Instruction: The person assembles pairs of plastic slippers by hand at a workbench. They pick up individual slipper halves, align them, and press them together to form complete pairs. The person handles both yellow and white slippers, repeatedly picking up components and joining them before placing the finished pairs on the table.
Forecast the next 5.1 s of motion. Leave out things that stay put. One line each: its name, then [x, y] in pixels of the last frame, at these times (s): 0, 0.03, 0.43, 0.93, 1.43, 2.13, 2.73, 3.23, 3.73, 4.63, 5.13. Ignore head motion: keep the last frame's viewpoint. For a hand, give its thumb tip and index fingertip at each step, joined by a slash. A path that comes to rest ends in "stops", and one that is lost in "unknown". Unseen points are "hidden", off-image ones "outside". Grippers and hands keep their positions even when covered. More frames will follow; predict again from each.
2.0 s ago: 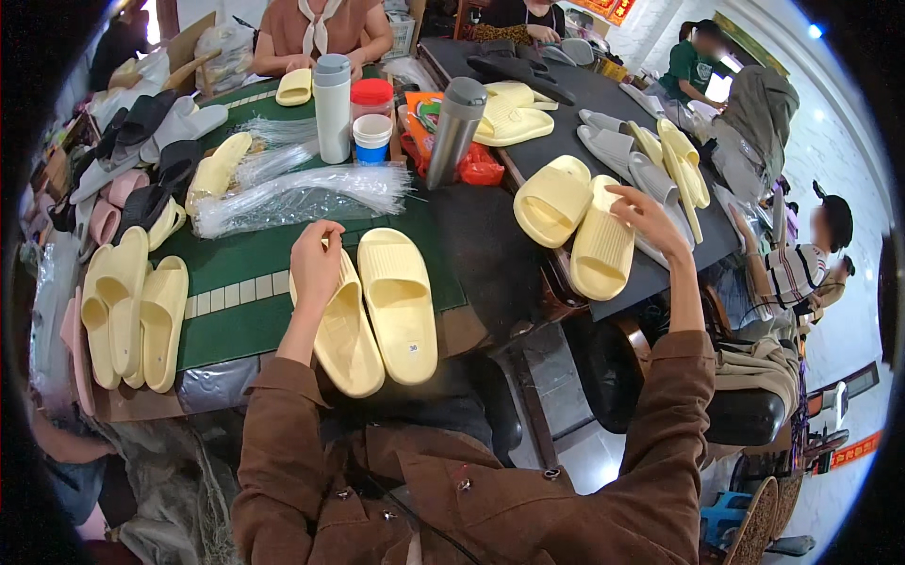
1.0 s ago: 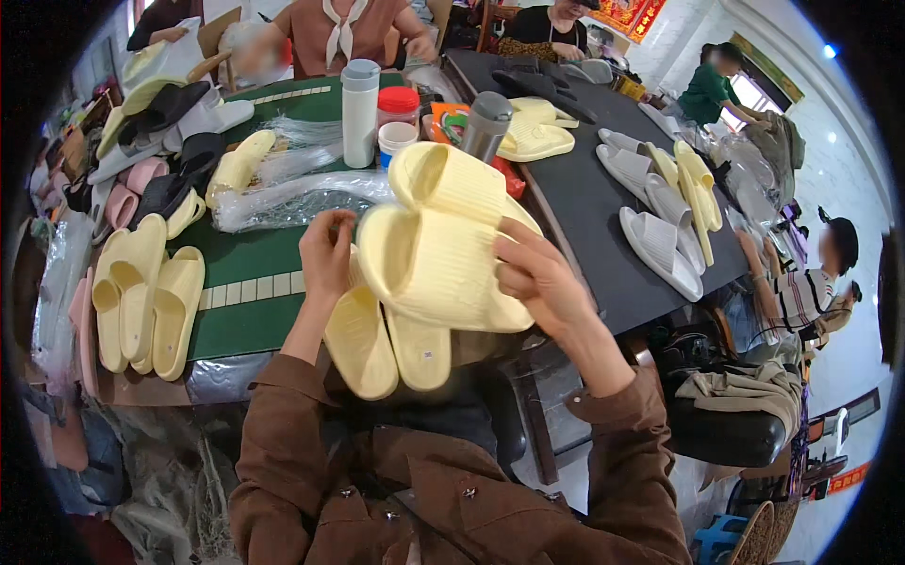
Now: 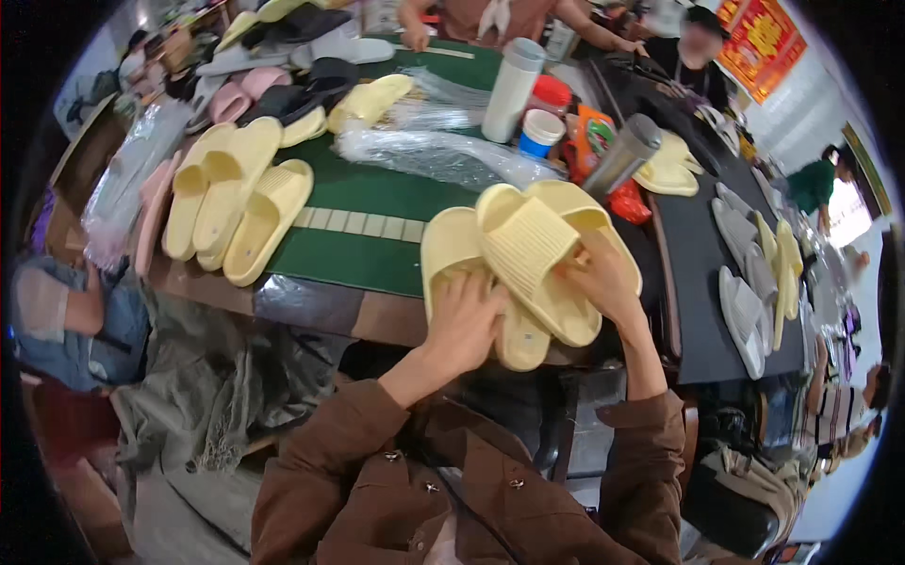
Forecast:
yellow slipper, left foot: [452, 268] [454, 266] [453, 265] [363, 255] [251, 211] [254, 218] stops
yellow slipper, right foot: [518, 328] [519, 329] [523, 322] [442, 272] [318, 223] [309, 232] stops
yellow slipper, left foot: [536, 263] [535, 263] [526, 257] [528, 259] [467, 269] [466, 286] [457, 291] [465, 309] [474, 311] stops
yellow slipper, right foot: [591, 229] [588, 226] [579, 219] [563, 246] [516, 228] [531, 308] stops
clear plastic tie: hidden hidden hidden hidden hidden hidden hidden [534, 206] [468, 222] [488, 239] [486, 263]
left hand: [498, 320]/[501, 285] [502, 320]/[505, 285] [523, 302]/[504, 278] [424, 271]/[416, 254] [306, 220]/[295, 206] [444, 263]/[437, 225] [492, 256]/[493, 225] [507, 293]/[512, 254] [509, 298]/[514, 257] [480, 217]/[492, 218] [426, 196]/[437, 184]
right hand: [563, 261]/[566, 225] [565, 258]/[567, 226] [559, 230]/[559, 222] [564, 235]/[556, 220] [509, 255]/[509, 234] [571, 254]/[559, 236] [796, 145]/[781, 100] [542, 211]/[536, 203] [530, 211]/[525, 206] [517, 260]/[501, 257] [546, 300]/[525, 301]

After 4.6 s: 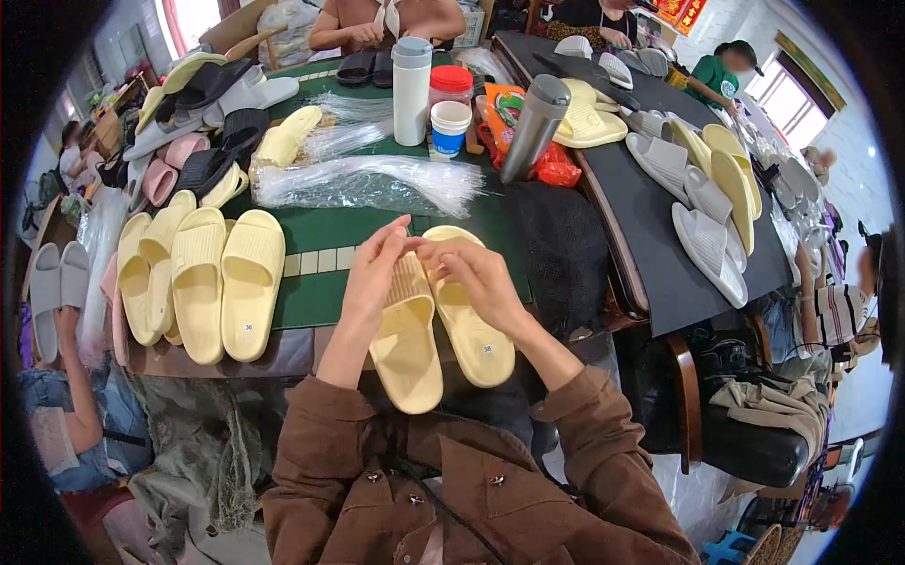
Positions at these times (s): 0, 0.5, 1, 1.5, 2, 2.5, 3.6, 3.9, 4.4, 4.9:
yellow slipper, left foot: [403, 331] [403, 331] [403, 331] [403, 331] [403, 331] [389, 320] [393, 316] stops
clear plastic tie: [413, 246] [414, 271] [468, 427] [454, 413] [473, 431] [452, 378] hidden hidden hidden hidden
left hand: [400, 227]/[416, 223] [341, 223]/[351, 207] [445, 358]/[450, 358] [450, 371]/[451, 363] [402, 387]/[413, 372] [438, 365]/[405, 317] [472, 352]/[425, 294] [471, 349]/[424, 293] [475, 364]/[425, 294] [467, 347]/[428, 294]
right hand: [445, 259]/[429, 261] [482, 291]/[462, 298] [489, 327]/[461, 331] [462, 339]/[441, 339] [509, 301]/[495, 274] [474, 316]/[467, 309] [449, 301]/[457, 269] [451, 298]/[458, 268] [449, 296]/[455, 277] [445, 301]/[450, 275]

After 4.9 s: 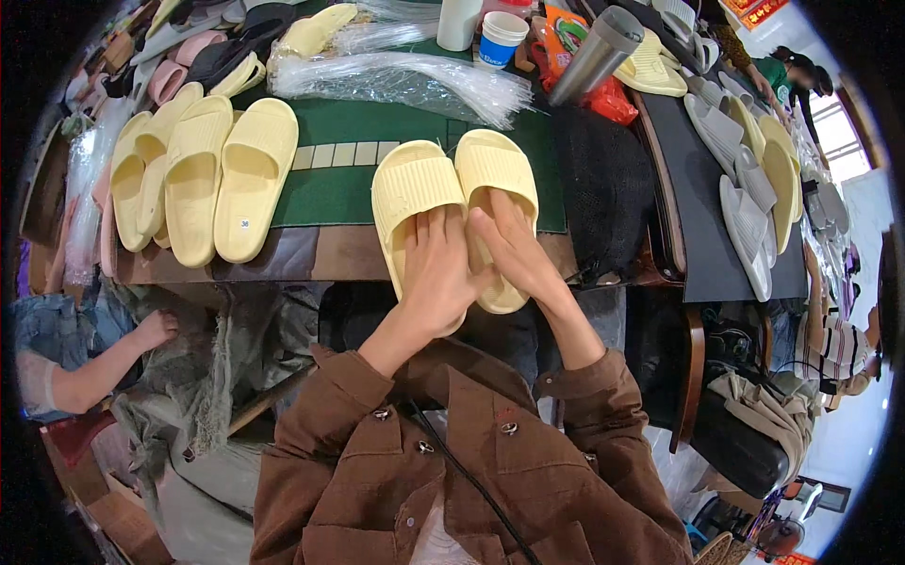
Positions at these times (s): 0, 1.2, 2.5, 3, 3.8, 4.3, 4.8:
yellow slipper, left foot: [420, 222] [426, 227] [421, 225] [425, 247] stops
clear plastic tie: hidden [446, 130] [463, 139] [453, 123] stops
left hand: [489, 270]/[457, 203] [487, 228]/[452, 193] [484, 236]/[455, 216] [450, 133]/[448, 110] [451, 123]/[450, 122] stops
right hand: [476, 214]/[483, 188] [452, 139]/[460, 136] [478, 99]/[472, 115] [461, 110]/[461, 123] [467, 117]/[464, 114] stops

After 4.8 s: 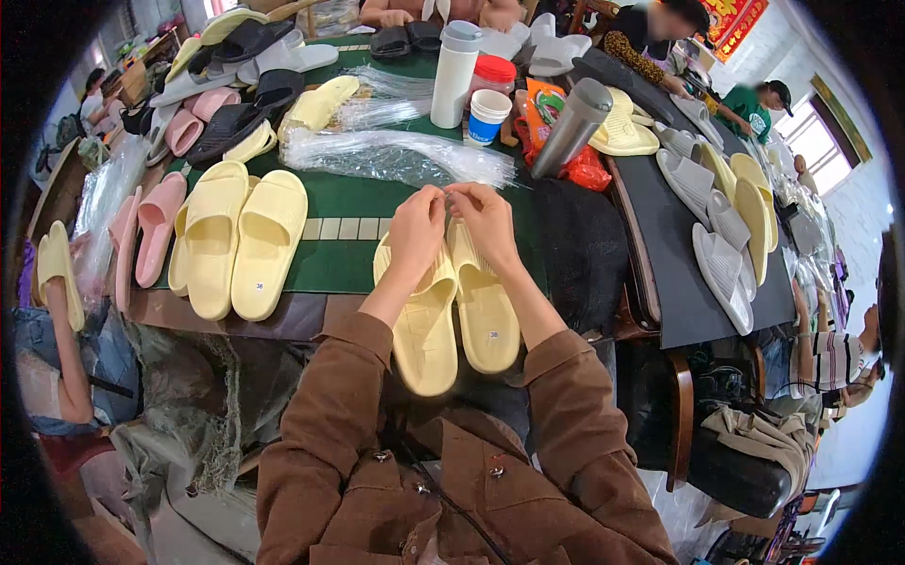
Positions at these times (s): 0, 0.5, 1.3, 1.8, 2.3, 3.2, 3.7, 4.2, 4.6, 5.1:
yellow slipper, left foot: [421, 314] [421, 314] [421, 314] [421, 314] [421, 314] [421, 314] [421, 314] [421, 314] [416, 298] [344, 238]
yellow slipper, right foot: [484, 297] [484, 297] [484, 297] [484, 297] [484, 297] [484, 297] [484, 297] [484, 297] [487, 287] [426, 268]
grey-white slipper, left foot: [723, 277] [723, 277] [723, 277] [723, 277] [691, 259] [690, 278] [680, 275] stops
grey-white slipper, right foot: hidden hidden hidden [737, 268] [721, 281] [708, 247] [698, 248] stops
left hand: [441, 197]/[439, 196] [443, 200]/[442, 198] [431, 201]/[437, 196] [429, 204]/[435, 198] [432, 207]/[437, 201] [438, 208]/[443, 202] [446, 203]/[450, 199] [473, 279]/[477, 262] [486, 331]/[473, 288] [408, 278]/[398, 262]
right hand: [456, 195]/[450, 190] [451, 199]/[444, 189] [547, 170]/[532, 173] [723, 242]/[717, 235] [713, 265]/[710, 269] [727, 284]/[730, 275] [704, 261]/[704, 263] [698, 270]/[699, 269] stops

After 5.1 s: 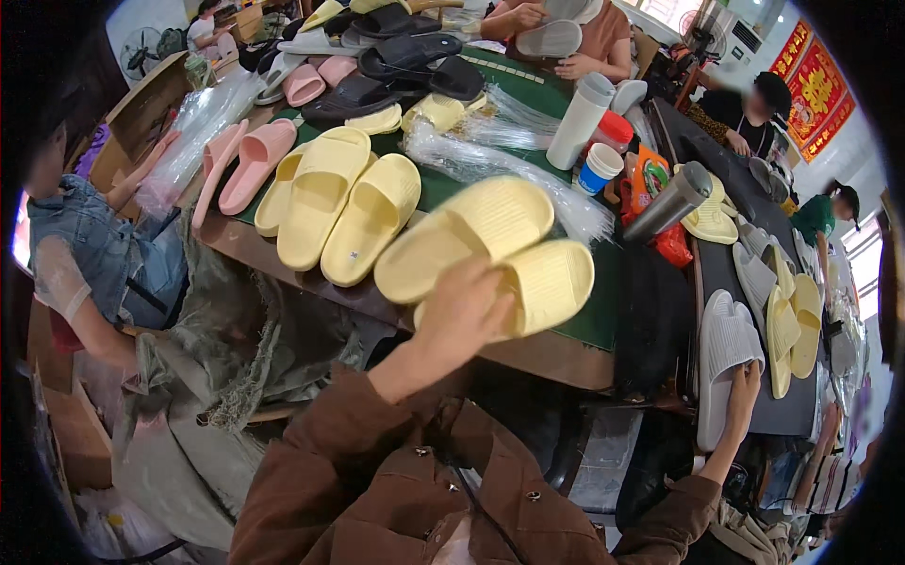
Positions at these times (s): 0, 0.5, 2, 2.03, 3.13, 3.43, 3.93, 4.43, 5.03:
yellow slipper, left foot: [464, 239] [246, 125] [275, 170] stops
yellow slipper, right foot: [526, 291] [306, 123] [308, 155] stops
grey-white slipper, left foot: [723, 364] [722, 366] [512, 310] [507, 307] [488, 297] [490, 299] [489, 308] stops
grey-white slipper, right foot: [748, 339] [747, 340] [566, 293] [563, 292] [567, 315] stops
clear plastic tie: hidden hidden hidden hidden [764, 148] [612, 230] [574, 240] [579, 242] [583, 245]
left hand: [507, 295]/[501, 277] [286, 117]/[281, 112] [473, 284]/[485, 260] [479, 290]/[492, 265] [545, 280]/[553, 252] [546, 283]/[555, 254] [542, 294]/[552, 261] [545, 294]/[551, 265] [550, 296]/[551, 266]
right hand: [742, 365]/[746, 361] [743, 366]/[745, 364] [543, 290]/[551, 292] [540, 290]/[546, 290] [814, 197]/[806, 161] [627, 245]/[625, 240] [588, 247]/[586, 243] [590, 247]/[588, 245] [597, 251]/[597, 250]

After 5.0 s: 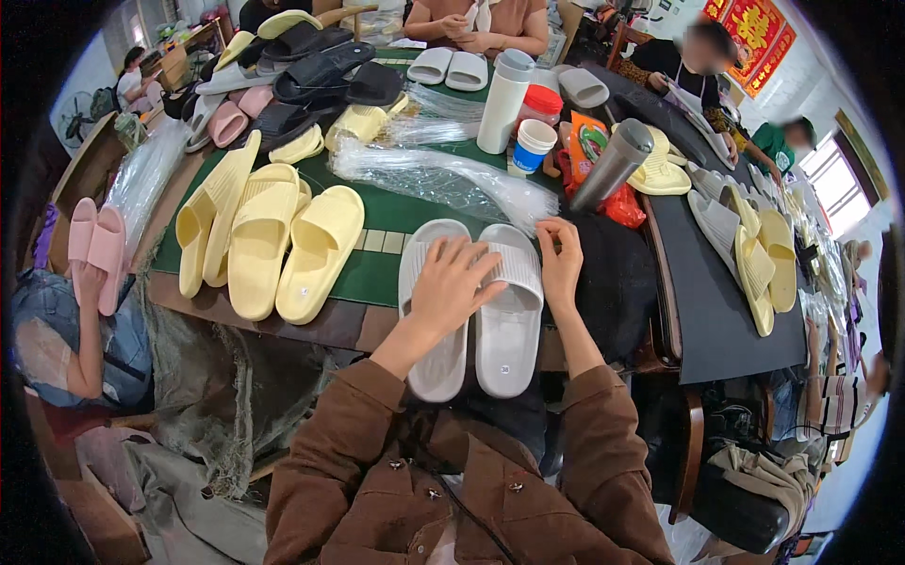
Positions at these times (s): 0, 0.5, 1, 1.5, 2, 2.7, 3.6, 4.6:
clear plastic tie: [526, 226] [499, 254] [490, 251] [483, 248] [501, 243] [494, 284] [484, 413] [475, 342]
left hand: [500, 286]/[495, 256] [484, 261]/[477, 247] [436, 225]/[453, 230] [467, 254]/[473, 251] [482, 273]/[488, 253] [481, 288]/[484, 280] [434, 354]/[447, 335] [491, 328]/[460, 294]
right hand: [542, 230]/[541, 228] [551, 225]/[543, 221] [522, 248]/[515, 237] [496, 247]/[483, 249] [536, 228]/[523, 227] [517, 258]/[503, 254] [538, 300]/[534, 276] [486, 302]/[489, 287]

